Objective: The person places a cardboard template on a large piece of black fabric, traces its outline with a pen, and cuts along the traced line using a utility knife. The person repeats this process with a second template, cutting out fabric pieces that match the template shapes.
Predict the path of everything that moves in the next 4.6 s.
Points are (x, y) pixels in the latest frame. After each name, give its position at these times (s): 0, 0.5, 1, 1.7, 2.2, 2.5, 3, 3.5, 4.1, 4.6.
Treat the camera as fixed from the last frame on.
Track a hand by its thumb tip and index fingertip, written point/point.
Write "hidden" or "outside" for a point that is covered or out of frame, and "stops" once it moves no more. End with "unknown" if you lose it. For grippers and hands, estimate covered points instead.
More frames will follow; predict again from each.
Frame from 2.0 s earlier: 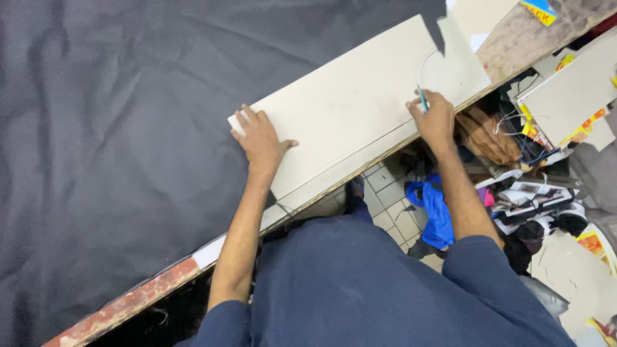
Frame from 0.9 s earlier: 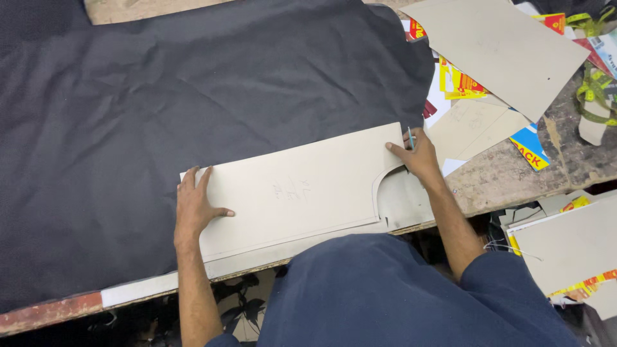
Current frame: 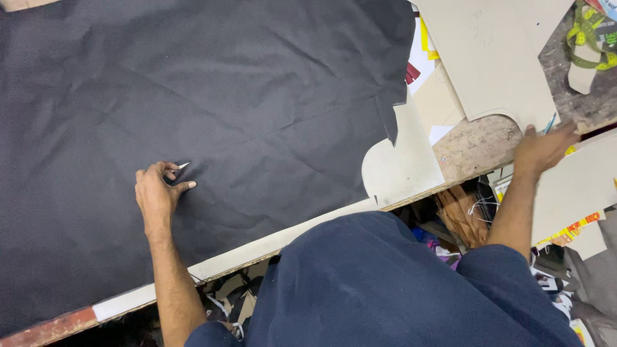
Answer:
cardboard template with yellow Mousline print on one side: (492, 56) (474, 46) stops
teal utility knife: (550, 125) (436, 115) (438, 134) stops
cut black fabric piece: (280, 178) (281, 177) (277, 178) (325, 165) (456, 112) outside (613, 68) stops
large black fabric sheet: (174, 106) (174, 106) (174, 106) (174, 106) (174, 106) (174, 106) (174, 106) (174, 106) (149, 133) (150, 121)
left hand: (193, 187)/(175, 170) (198, 186)/(188, 178) (185, 198)/(169, 174) (288, 184)/(251, 170) (498, 127)/(466, 98) outside (557, 107)/(573, 71) (206, 253)/(187, 250) (45, 285)/(45, 292) (41, 291)/(63, 291)
right hand: (531, 128)/(574, 119) (418, 136)/(459, 102) (514, 239)/(498, 203) (523, 229)/(502, 205) (558, 174)/(535, 154) (594, 218)/(580, 202) (552, 196)/(545, 186) (410, 132)/(405, 114) (390, 90)/(411, 79) (394, 73)/(408, 61)

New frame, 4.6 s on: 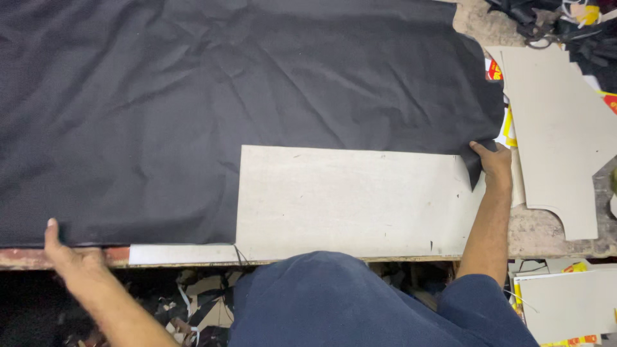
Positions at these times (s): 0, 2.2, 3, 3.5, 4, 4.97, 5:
cardboard template with yellow Mousline print on one side: (552, 135) (552, 135) (552, 135) (552, 135) (540, 145) (342, 152) (334, 153)
large black fabric sheet: (227, 96) (244, 127) (365, 128) (294, 252) stops
left hand: (49, 220)/(62, 229) (46, 201)/outside (397, 96)/(385, 59) (387, 112)/(376, 86) (421, 219)/(396, 190) (339, 185)/(315, 174) (333, 187)/(310, 176)
right hand: (468, 139)/(479, 134) (434, 207)/(446, 190) (426, 228)/(436, 212) (445, 233)/(452, 211) (530, 217)/(546, 188) (430, 164)/(429, 142) (421, 163)/(418, 140)

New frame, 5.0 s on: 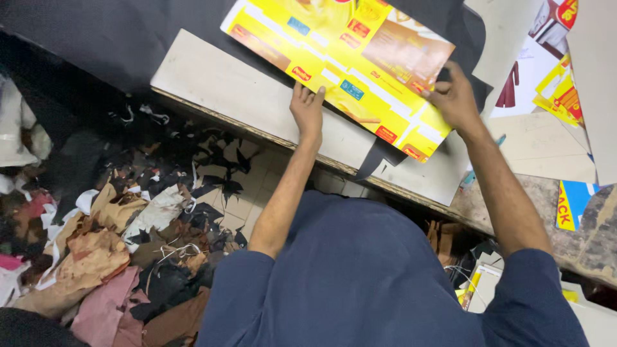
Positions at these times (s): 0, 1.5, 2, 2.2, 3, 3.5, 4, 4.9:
cardboard template with yellow Mousline print on one side: (342, 58) (325, 53) (324, 51) (324, 52) (322, 42) (325, 48) stops
large black fabric sheet: (145, 29) (145, 29) (145, 29) (145, 29) (145, 29) outside outside outside
left hand: (324, 90)/(308, 73) (306, 99)/(282, 79) (306, 99)/(292, 87) (306, 99)/(295, 87) (229, 9)/outside outside outside outside
right hand: (423, 93)/(434, 69) (414, 130)/(421, 111) (415, 127)/(422, 109) (417, 129)/(424, 111) (426, 138)/(433, 118) (471, 120)/(482, 128) (475, 123)/(482, 126) (479, 126)/(479, 134)

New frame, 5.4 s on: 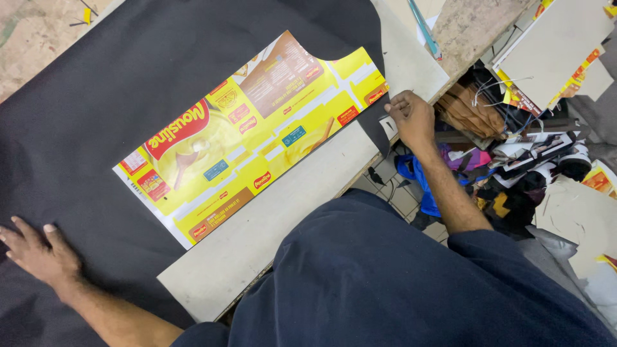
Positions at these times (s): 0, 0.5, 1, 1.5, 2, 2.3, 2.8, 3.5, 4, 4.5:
large black fabric sheet: (106, 130) (107, 343) stops
left hand: (48, 221)/(12, 217) (13, 233)/outside (129, 220)/(116, 217) (206, 229)/(176, 221) (200, 237)/(184, 225) (194, 238)/(181, 225) (195, 236)/(182, 227) (183, 235)/(170, 229) (179, 233)/(161, 231) (156, 256)/(136, 247)
right hand: (388, 107)/(394, 105) (389, 110)/(392, 91) (388, 87)/(386, 68) (371, 85)/(366, 61) (370, 83)/(365, 59) (371, 82)/(366, 57) (370, 83)/(364, 59) (361, 83)/(355, 62) (357, 81)/(348, 48) (356, 78)/(346, 46)

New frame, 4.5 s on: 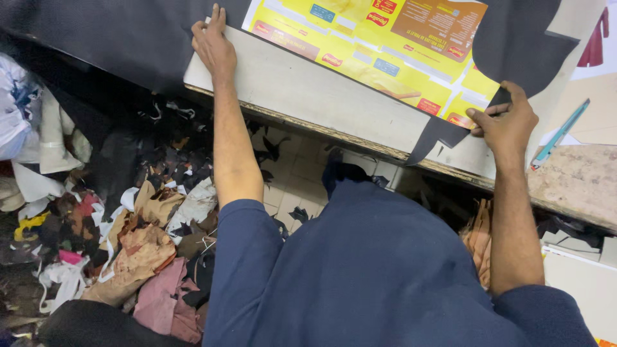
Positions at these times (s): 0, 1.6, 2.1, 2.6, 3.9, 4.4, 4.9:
cardboard template with yellow Mousline print on one side: (364, 40) (371, 39) (378, 43) (389, 46) (373, 11) outside outside
right hand: (473, 112)/(501, 84) (486, 122)/(501, 117) (492, 130)/(508, 131) (489, 145)/(514, 141) (486, 106)/(491, 102) outside outside

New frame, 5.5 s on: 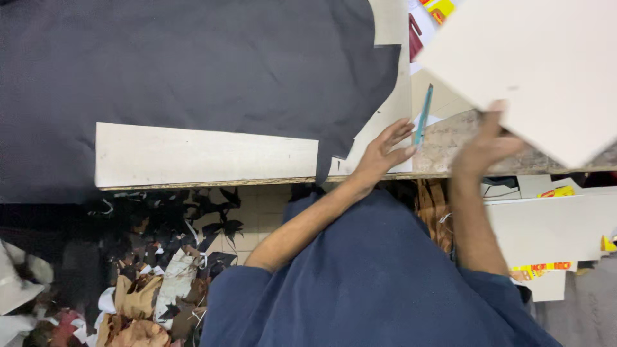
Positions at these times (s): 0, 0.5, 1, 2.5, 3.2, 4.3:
wide plain beige cardboard template: (530, 67) (296, 89) (282, 84) stops
left hand: (409, 149)/(402, 121) (224, 99)/(213, 75) (214, 81)/(202, 61) (204, 134)/(207, 128) stops
right hand: (498, 104)/(531, 102) (405, 124)/(418, 106) (350, 127)/(358, 108) (343, 131)/(357, 103) (345, 139)/(364, 82) (344, 141)/(363, 88)

